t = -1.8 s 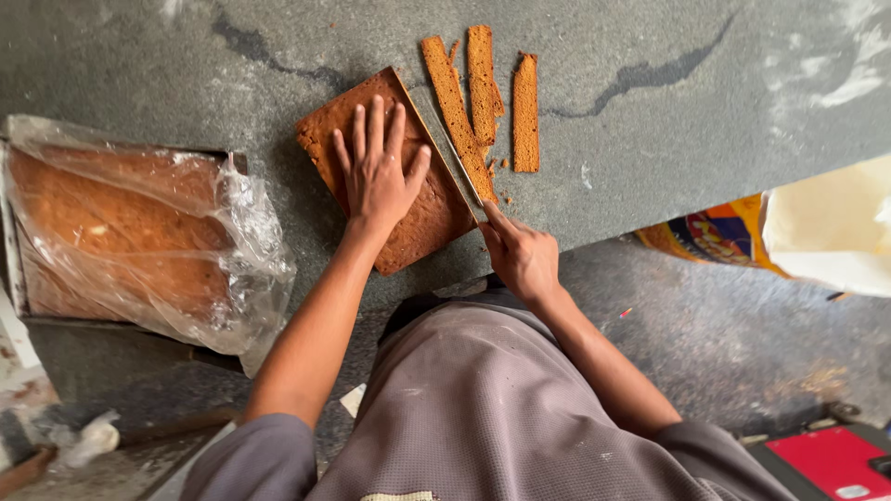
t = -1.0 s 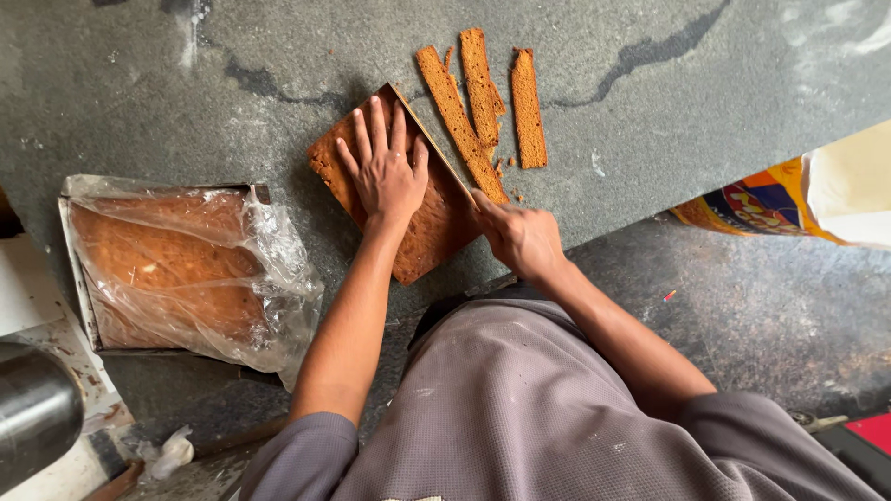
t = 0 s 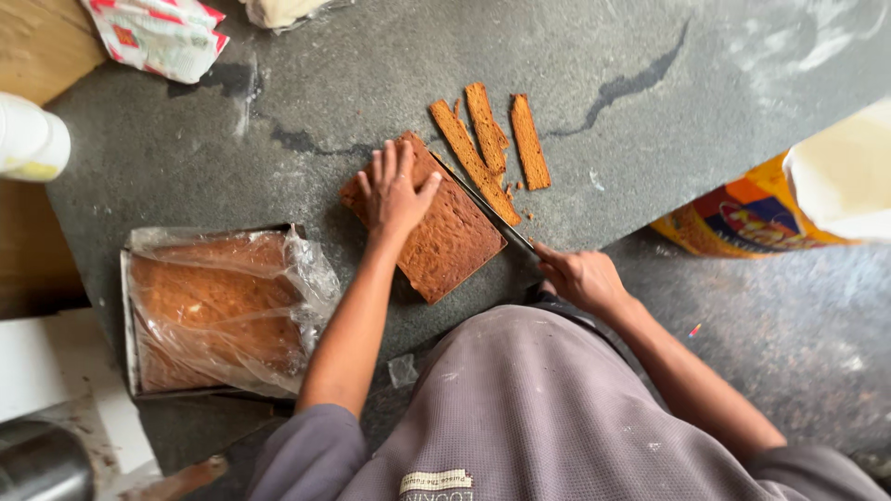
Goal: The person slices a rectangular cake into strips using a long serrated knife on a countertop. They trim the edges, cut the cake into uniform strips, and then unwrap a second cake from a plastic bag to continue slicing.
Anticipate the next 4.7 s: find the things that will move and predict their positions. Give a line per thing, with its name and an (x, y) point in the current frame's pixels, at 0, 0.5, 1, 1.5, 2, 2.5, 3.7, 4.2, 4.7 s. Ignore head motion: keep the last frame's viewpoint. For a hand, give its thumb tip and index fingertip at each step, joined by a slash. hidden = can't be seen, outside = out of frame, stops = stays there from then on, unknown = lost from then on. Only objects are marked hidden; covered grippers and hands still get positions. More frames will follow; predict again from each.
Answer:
rectangular brown cake slab: (423, 218) (430, 227) (409, 259) (434, 268) (446, 274) (445, 267) (428, 250) stops
long serrated knife: (494, 216) (494, 207) (481, 180) (470, 170) (477, 232) (481, 249) (486, 251) (511, 276) (507, 254)
long cake edge strip: (473, 161) (479, 144) (413, 141) stops
left hand: (438, 176)/(405, 142) (391, 202)/(357, 192) (392, 265)/(346, 253) (417, 300)/(385, 300) (466, 219)/(436, 190) (458, 219)/(435, 187) (473, 253)/(446, 218) (474, 251)/(448, 216) (448, 259)/(380, 248)
right hand: (543, 264)/(537, 244) (518, 258)/(526, 243) (514, 242)/(519, 228) (483, 223)/(490, 206) (505, 290)/(507, 262) (509, 298)/(504, 269) (521, 313)/(518, 285) (542, 334)/(535, 301) (553, 313)/(548, 285)

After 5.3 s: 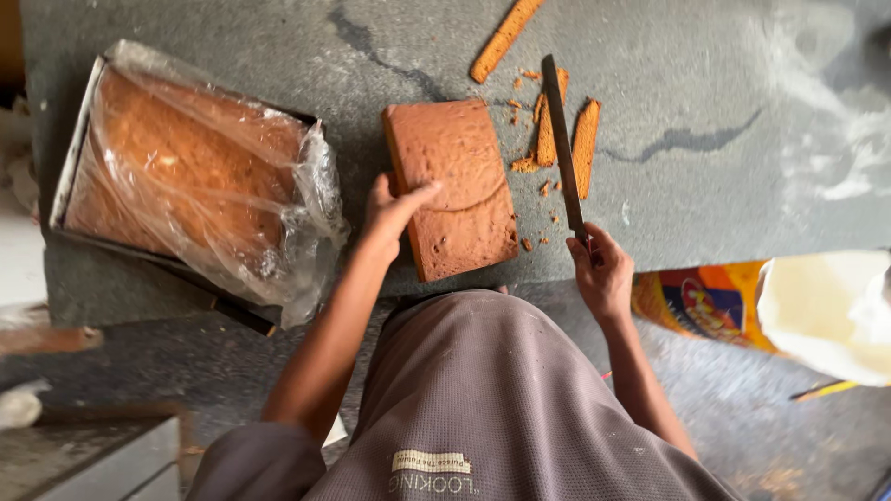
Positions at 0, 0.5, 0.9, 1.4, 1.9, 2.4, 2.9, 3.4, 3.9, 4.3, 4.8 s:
rectangular brown cake slab: (451, 188) (413, 192) (391, 206) (413, 173) (405, 182) (409, 163) stops
long serrated knife: (565, 160) (538, 186) (529, 232) (530, 163) (500, 188) (504, 167) (496, 149) (494, 149) (496, 163) (484, 162) (475, 166)
left hand: (434, 190)/(406, 179) (416, 204)/(386, 156) (379, 222)/(399, 140) (402, 152)/(384, 111) (424, 227)/(371, 180) (461, 201)/(433, 136) (469, 172)/(451, 128) (470, 170)/(452, 127) (465, 181)/(448, 133) stops
right hand: (570, 242)/(584, 226) (548, 265)/(557, 254) (561, 284)/(562, 272) (546, 254)/(550, 241) (521, 226)/(528, 246) (521, 201)/(528, 226) (514, 194)/(522, 224) (510, 188)/(522, 219) (514, 207)/(521, 234) (500, 204)/(508, 230) (495, 207)/(506, 235)

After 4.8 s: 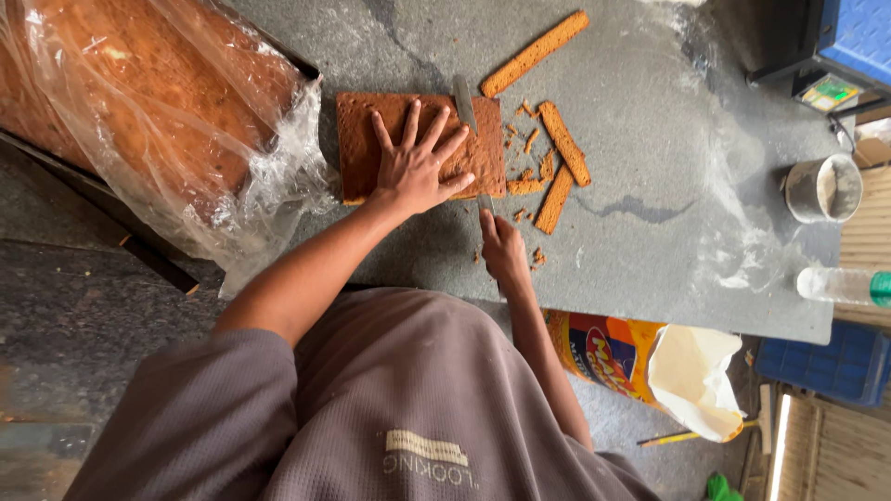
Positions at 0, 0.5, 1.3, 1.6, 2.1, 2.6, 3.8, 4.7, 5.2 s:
rectangular brown cake slab: (420, 147) (417, 151) (403, 154) (403, 152) (403, 149) (395, 147) (410, 148) (392, 153) (419, 147)
long serrated knife: (477, 174) (473, 176) (472, 212) (466, 207) (459, 206) (452, 211) (421, 185) (401, 186) (399, 195)
left hand: (470, 183)/(465, 131) (467, 182)/(459, 129) (432, 179)/(420, 129) (432, 179)/(422, 128) (421, 177)/(399, 118) (412, 175)/(388, 119) (418, 175)/(391, 120) (378, 184)/(332, 140) (381, 181)/(332, 135)
right hand: (487, 218)/(486, 247) (481, 217)/(482, 248) (480, 250)/(479, 275) (476, 240)/(476, 264) (470, 237)/(474, 265) (462, 241)/(470, 270) (434, 214)/(443, 243) (419, 223)/(435, 249) (421, 236)/(434, 260)

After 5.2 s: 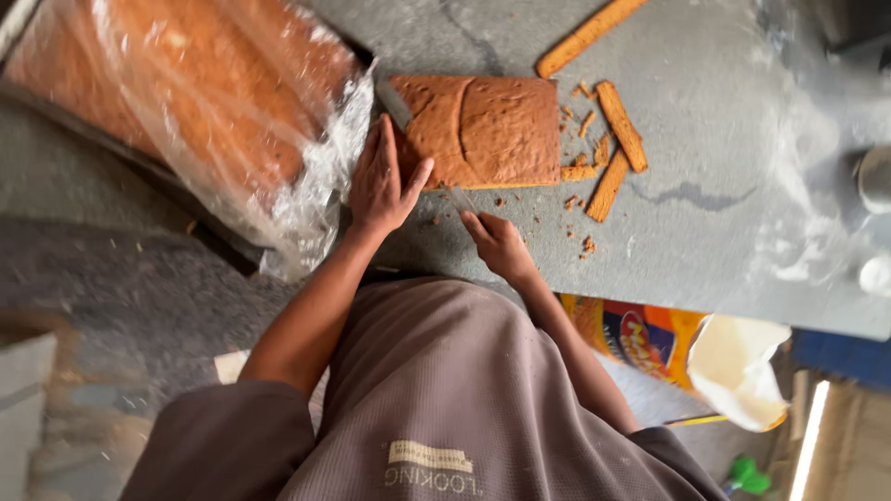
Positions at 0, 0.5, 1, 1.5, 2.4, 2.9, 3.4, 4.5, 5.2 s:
rectangular brown cake slab: (475, 132) (511, 126) (616, 137) (616, 137) (616, 137) (616, 137) (535, 146) (454, 161) (438, 161)
long serrated knife: (443, 177) (592, 196) (637, 188) (653, 195) (667, 191) (642, 215) (584, 210) (480, 170) (502, 205)
cake top crust trimmings: hidden (514, 127) (551, 122) (589, 156) (647, 191) (615, 188) (604, 200) stops
left hand: (427, 163)/(380, 116) (433, 141)/(391, 101) (607, 205)/(619, 152) (606, 184)/(581, 142) (524, 137)/(472, 88) (614, 249)/(631, 211) (441, 213)/(400, 134) (446, 208)/(392, 151) (449, 207)/(394, 153)
right hand: (464, 218)/(476, 242) (591, 227)/(576, 254) (637, 225)/(619, 255) (652, 231)/(635, 259) (658, 244)/(637, 268) (637, 255)/(618, 280) (591, 246)/(586, 276) (501, 210)/(500, 230) (513, 237)/(520, 262)

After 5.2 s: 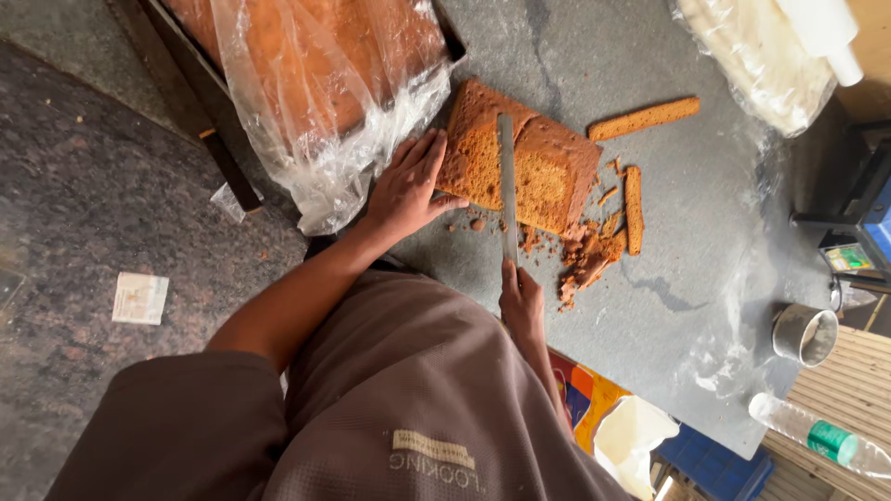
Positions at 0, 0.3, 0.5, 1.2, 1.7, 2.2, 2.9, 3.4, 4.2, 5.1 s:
rectangular brown cake slab: (517, 157) (518, 159) (517, 156) (522, 154) (533, 164) (561, 177) (650, 209) (596, 212) (717, 245) (529, 157)
long serrated knife: (508, 220) (498, 179) (493, 221) (469, 185) (466, 196) (523, 267) (622, 291) (623, 312) (618, 279) (528, 205)
left hand: (468, 203)/(440, 129) (465, 207)/(438, 134) (463, 205)/(437, 135) (462, 206)/(437, 139) (445, 184)/(437, 167) (470, 177)/(440, 127) (603, 186)/(609, 160) (586, 157)/(560, 131) (618, 191)/(644, 130) (388, 117)/(447, 102)
right hand: (508, 253)/(503, 279) (497, 226)/(496, 253) (495, 263)/(489, 288) (476, 241)/(481, 263) (474, 243)/(479, 267) (523, 309)/(511, 321) (591, 337)/(587, 349) (596, 351)/(598, 354) (573, 332)/(605, 327) (510, 254)/(512, 264)

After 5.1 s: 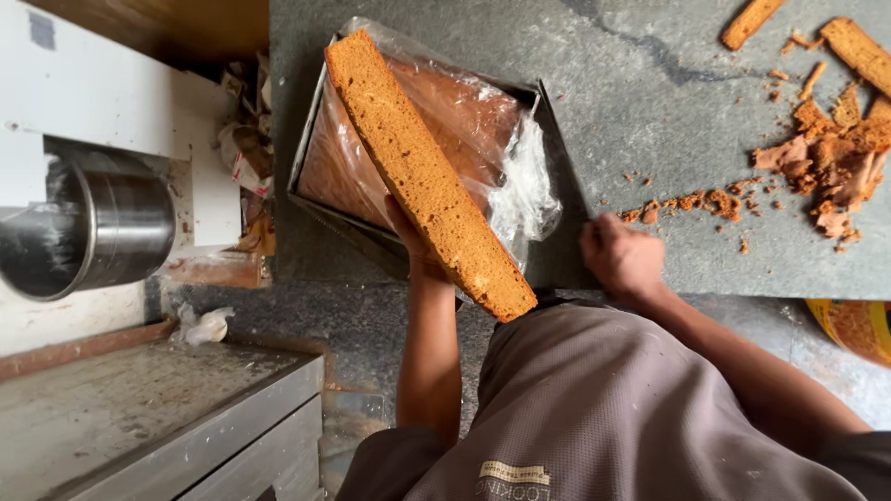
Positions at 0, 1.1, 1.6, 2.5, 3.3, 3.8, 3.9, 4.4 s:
rectangular brown cake slab: (429, 174) (570, 159) (573, 155) (558, 161) (553, 159) (548, 159) (549, 158) (542, 163)
long serrated knife: (572, 174) (690, 184) (682, 176) (638, 137) (616, 141) (603, 121) (606, 123) (608, 175)
left hand: (388, 205)/(422, 167) (530, 164)/(481, 123) (605, 172)/(590, 126) (588, 103)/(566, 62) (586, 105)/(575, 76) (586, 102)/(577, 68) stops
right hand: (588, 224)/(599, 231) (692, 233)/(700, 235) (685, 232)/(703, 217) (638, 208)/(656, 184) (620, 191)/(632, 159) (617, 178)/(624, 150) (613, 187)/(622, 158) (612, 221)/(623, 195)

